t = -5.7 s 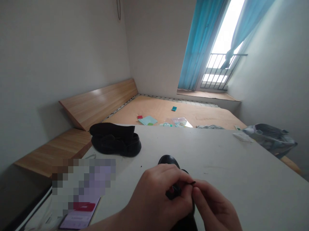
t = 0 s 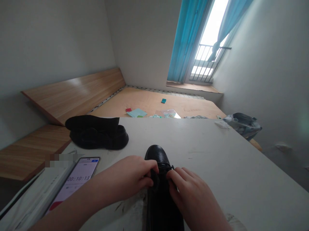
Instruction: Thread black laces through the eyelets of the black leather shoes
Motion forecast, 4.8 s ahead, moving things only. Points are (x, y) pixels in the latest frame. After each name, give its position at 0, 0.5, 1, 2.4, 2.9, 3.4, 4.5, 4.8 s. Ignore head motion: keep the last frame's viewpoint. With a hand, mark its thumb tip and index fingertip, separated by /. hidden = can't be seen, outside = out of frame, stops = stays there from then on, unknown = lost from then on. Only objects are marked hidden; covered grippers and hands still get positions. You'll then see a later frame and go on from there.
black leather shoe: (162, 191) (163, 195) (164, 194) (168, 198) (163, 192) (164, 195) (166, 193) (166, 193)
black shoelace: (163, 167) (160, 171) (164, 165) (168, 170) (167, 192) hidden (166, 172) (166, 161)
left hand: (150, 182)/(157, 178) (149, 182)/(152, 180) (153, 179)/(158, 178) (165, 164)/(168, 167) (160, 166)/(169, 164) (159, 167)/(170, 166) (169, 152)/(159, 170) (168, 165)/(159, 174)
right hand: (173, 181)/(167, 186) (167, 178)/(161, 176) (168, 164)/(167, 168) (172, 160)/(168, 163) outside unknown

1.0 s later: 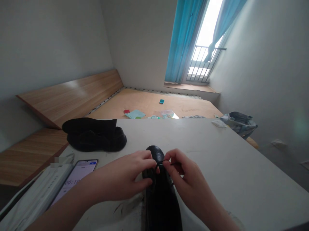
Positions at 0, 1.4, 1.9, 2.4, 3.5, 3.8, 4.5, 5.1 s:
black leather shoe: (161, 192) (164, 196) (160, 191) (161, 194) (163, 191) (163, 191) (163, 191) (164, 198)
black shoelace: (161, 164) (164, 169) (162, 189) hidden (163, 171) (163, 160) (168, 176) (169, 172)
left hand: (151, 179)/(155, 177) (161, 163)/(164, 166) (157, 166)/(167, 163) (156, 167)/(168, 166) (165, 151)/(156, 170) (165, 164)/(156, 173) (170, 161)/(173, 163) (167, 171)/(173, 171)
right hand: (164, 163)/(164, 167) (167, 159)/(163, 162) outside unknown

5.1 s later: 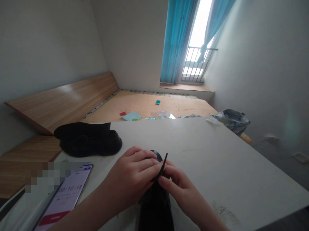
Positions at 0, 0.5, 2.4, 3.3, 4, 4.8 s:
black shoelace: (161, 172) (166, 163) (154, 183) (158, 179) (161, 176) (155, 178)
left hand: (158, 171)/(164, 171) (159, 173)/(170, 164) (149, 169)/(142, 181) (160, 175)/(157, 188) (159, 181)/(163, 187) (149, 177)/(147, 181)
right hand: (158, 174)/(154, 176) (171, 164)/(167, 167) (168, 189)/(171, 192) (157, 180)/(158, 193) (157, 180)/(162, 189) (166, 182)/(163, 187)

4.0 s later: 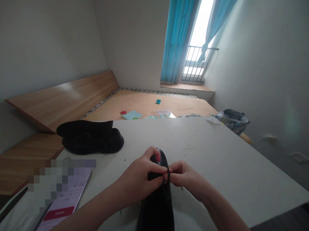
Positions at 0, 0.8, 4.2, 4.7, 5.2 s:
black leather shoe: (157, 196) (157, 196) (253, 158) (246, 159) (246, 159)
black leather shoe: (93, 144) (93, 144) (139, 166) (143, 171) (142, 176)
black shoelace: (166, 172) (159, 174) (260, 143) (256, 142) (256, 142)
black insole: (85, 128) (85, 128) (148, 153) (154, 158) (153, 175)
left hand: (162, 178)/(166, 184) (152, 173)/(150, 178) (139, 196)/(151, 196) (150, 215)/(153, 211) (147, 214)/(150, 216)
right hand: (160, 177)/(165, 185) (169, 179)/(166, 184) (261, 168)/(274, 166) (200, 155)/(195, 145) (146, 156)/(140, 152)

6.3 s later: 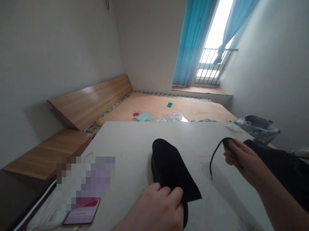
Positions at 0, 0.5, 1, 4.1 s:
black leather shoe: (158, 178) (169, 174) (174, 187) (177, 193)
black shoelace: (223, 146) (210, 160) stops
black insole: (174, 172) (202, 194) (200, 199) (189, 211)
left hand: (183, 228)/(176, 209) (194, 228)/(186, 230) (168, 175)/(172, 165) (164, 192)/(175, 173)

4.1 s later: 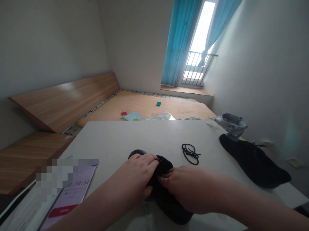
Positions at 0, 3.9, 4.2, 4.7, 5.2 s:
black insole: (170, 200) hidden (167, 195) hidden hidden

